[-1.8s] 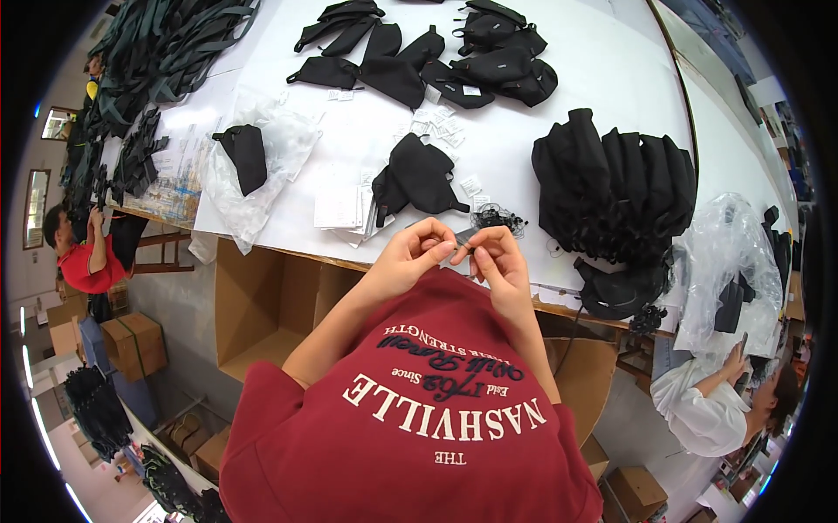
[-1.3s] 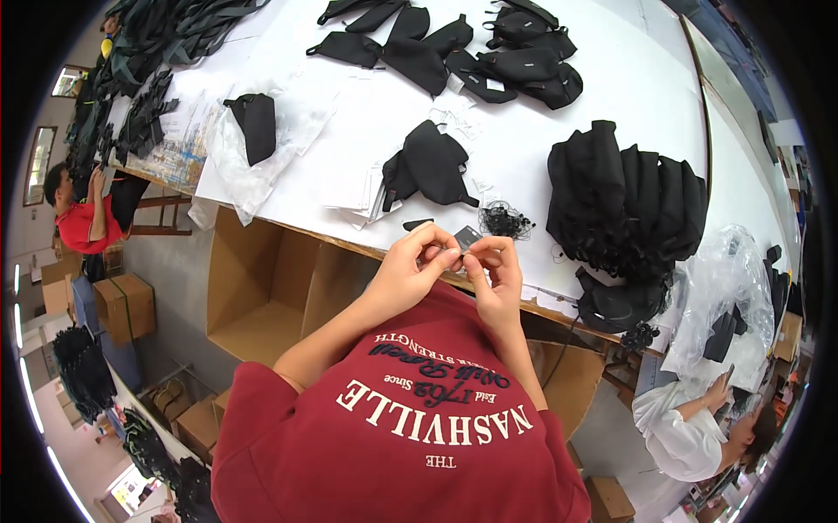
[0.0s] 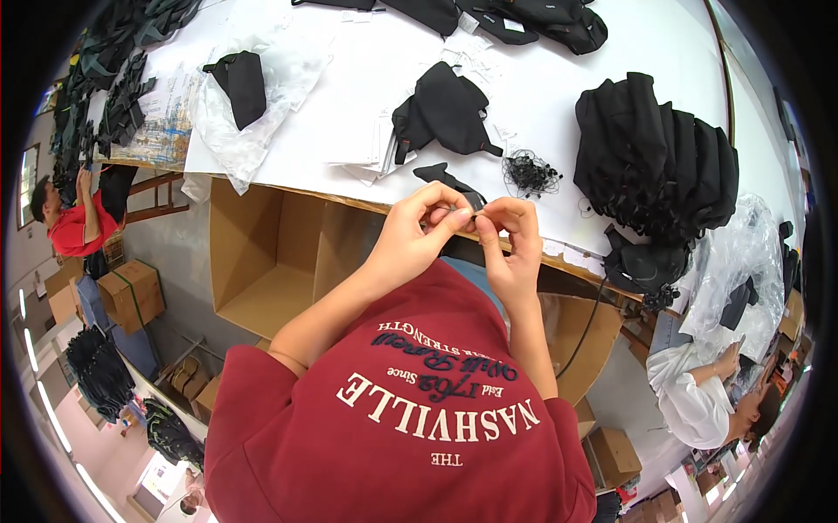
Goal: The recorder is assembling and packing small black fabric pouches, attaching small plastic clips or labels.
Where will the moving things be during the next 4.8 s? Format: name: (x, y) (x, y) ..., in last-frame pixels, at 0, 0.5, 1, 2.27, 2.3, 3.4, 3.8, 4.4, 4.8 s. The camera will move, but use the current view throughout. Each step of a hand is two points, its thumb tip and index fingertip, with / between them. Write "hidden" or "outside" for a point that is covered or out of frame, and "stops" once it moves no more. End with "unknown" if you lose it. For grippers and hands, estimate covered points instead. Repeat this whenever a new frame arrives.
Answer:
black fabric zip pouch: (448, 184) (448, 184) (448, 184) (429, 273) (430, 271) (423, 280) (415, 285) (420, 349) (391, 264)
black and white hang tag: (456, 220) (467, 192) (458, 205) hidden hidden hidden (410, 241) (412, 309) (494, 298)
left hand: (465, 214)/(464, 215) (462, 211)/(459, 211) (458, 225)/(449, 222) (401, 268)/(406, 266) (403, 272)/(409, 272) (410, 291)/(404, 279) (402, 297)/(400, 287) (401, 341)/(410, 328) (373, 268)/(367, 258)
right hand: (479, 218)/(490, 208) (472, 216)/(482, 208) (502, 201)/(503, 190) (437, 281)/(442, 284) (435, 281)/(441, 284) (445, 290)/(455, 259) (430, 286)/(438, 255) (423, 323)/(422, 308) (502, 290)/(497, 281)

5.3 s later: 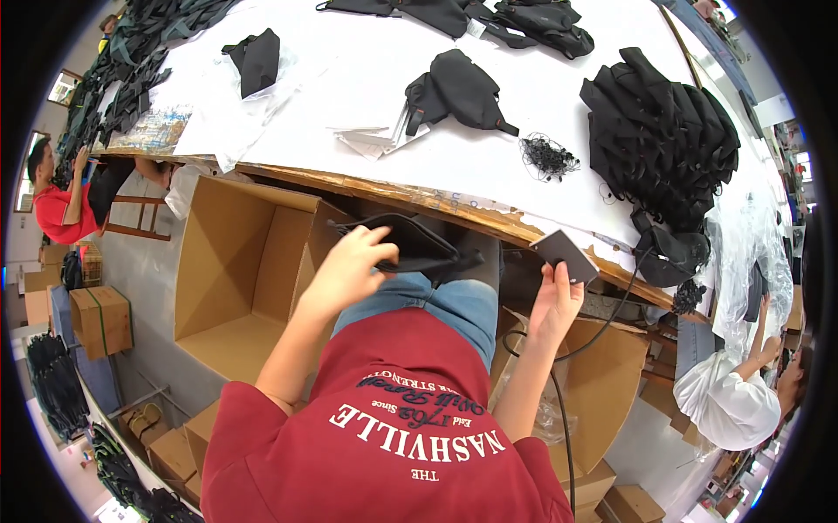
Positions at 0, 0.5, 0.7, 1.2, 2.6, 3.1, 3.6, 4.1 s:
black fabric zip pouch: (409, 247) (438, 291) (434, 266) (449, 283) (492, 245) (469, 213) (431, 196) (427, 207)
left hand: (387, 274)/(388, 262) (438, 300)/(440, 291) (513, 164)/(513, 156) (500, 124)/(508, 110) (498, 240)/(504, 216) (473, 192)/(479, 184) (429, 178)/(446, 174) (427, 188)/(442, 176)
right hand: (559, 264)/(566, 257) (436, 295)/(436, 286) (437, 298)/(447, 279) (463, 306)/(469, 289) (550, 189)/(550, 164) (502, 224)/(507, 222) (444, 279)/(450, 273) (443, 283)/(447, 277)

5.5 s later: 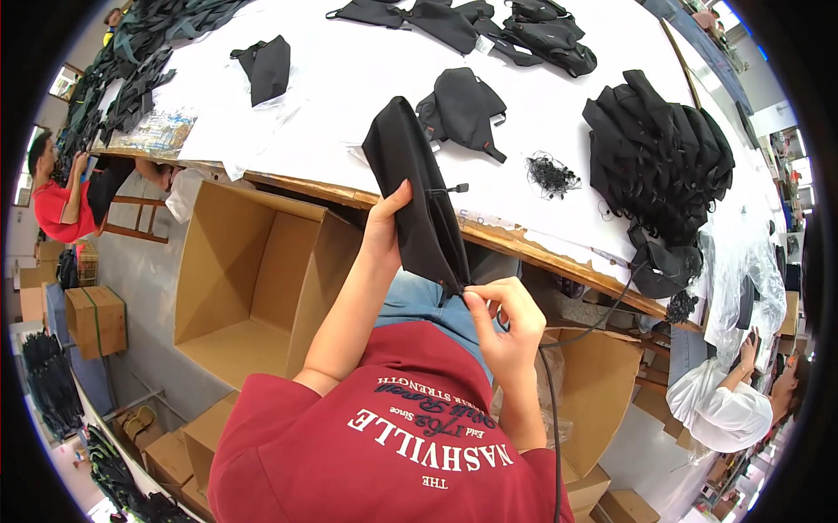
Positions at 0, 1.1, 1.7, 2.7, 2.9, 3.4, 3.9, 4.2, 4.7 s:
black fabric zip pouch: (416, 196) (456, 183) (436, 175) (620, 110) (628, 130) hidden hidden hidden hidden
black and white hang tag: hidden hidden hidden (360, 127) (369, 124) (355, 154) (405, 216) (411, 210) (417, 197)
left hand: (390, 176)/(421, 181) (454, 166)/(459, 156) (430, 152)/(440, 148) (370, 130)/(331, 109) (366, 128)/(342, 102) (351, 148)/(343, 133) (412, 209)/(419, 195) (425, 209)/(430, 190) (430, 195)/(427, 183)
right hand: (472, 294)/(478, 296) (498, 211)/(503, 201) (492, 246)/(492, 230) (608, 109)/(609, 100) (470, 200)/(465, 197) (590, 331)/(587, 330) (520, 161)/(525, 159) (525, 153)/(530, 155) (642, 127)/(645, 130)

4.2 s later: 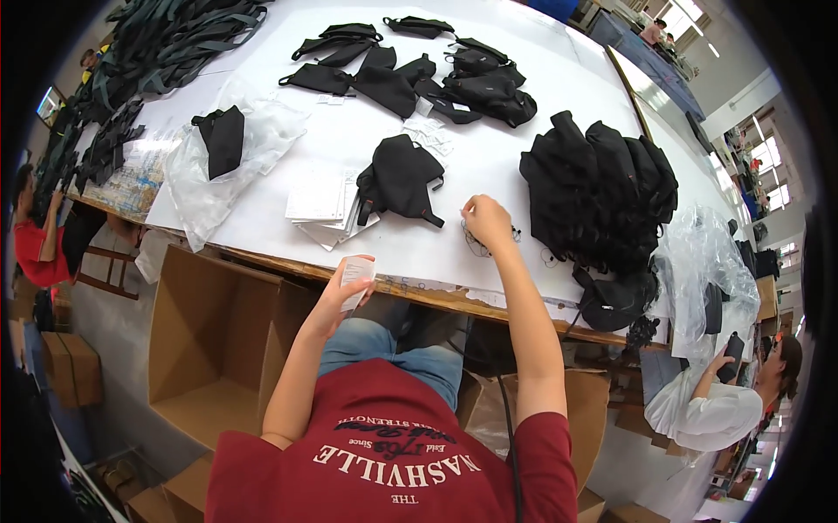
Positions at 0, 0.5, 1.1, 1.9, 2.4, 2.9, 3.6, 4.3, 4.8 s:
black and white hang tag: (355, 281) (358, 270) (373, 269) (403, 310) (426, 307) (463, 303) (432, 279) (427, 283) (425, 280)
black fabric zip pouch: (403, 178) (403, 178) (403, 178) (403, 178) (403, 178) (402, 179) (398, 232) (392, 240) (390, 241)
black string tag fastener: hidden hidden hidden (423, 284) (418, 285) (462, 265) (406, 284) (428, 297) (426, 293)
left hand: (366, 280)/(372, 261) (369, 268)/(367, 256) (384, 264)/(384, 257) (397, 288)/(406, 288) (413, 274)/(414, 277) (422, 228)/(424, 219) (397, 285)/(396, 277) (418, 298)/(417, 296) (417, 300)/(416, 298)
right hand: (466, 212)/(470, 212) (572, 174)/(576, 176) (490, 225)/(493, 224) (428, 285)/(432, 275) (426, 294)/(427, 301) (460, 279)/(454, 281) (410, 291)/(413, 285) (436, 295)/(435, 290) (436, 292)/(436, 288)

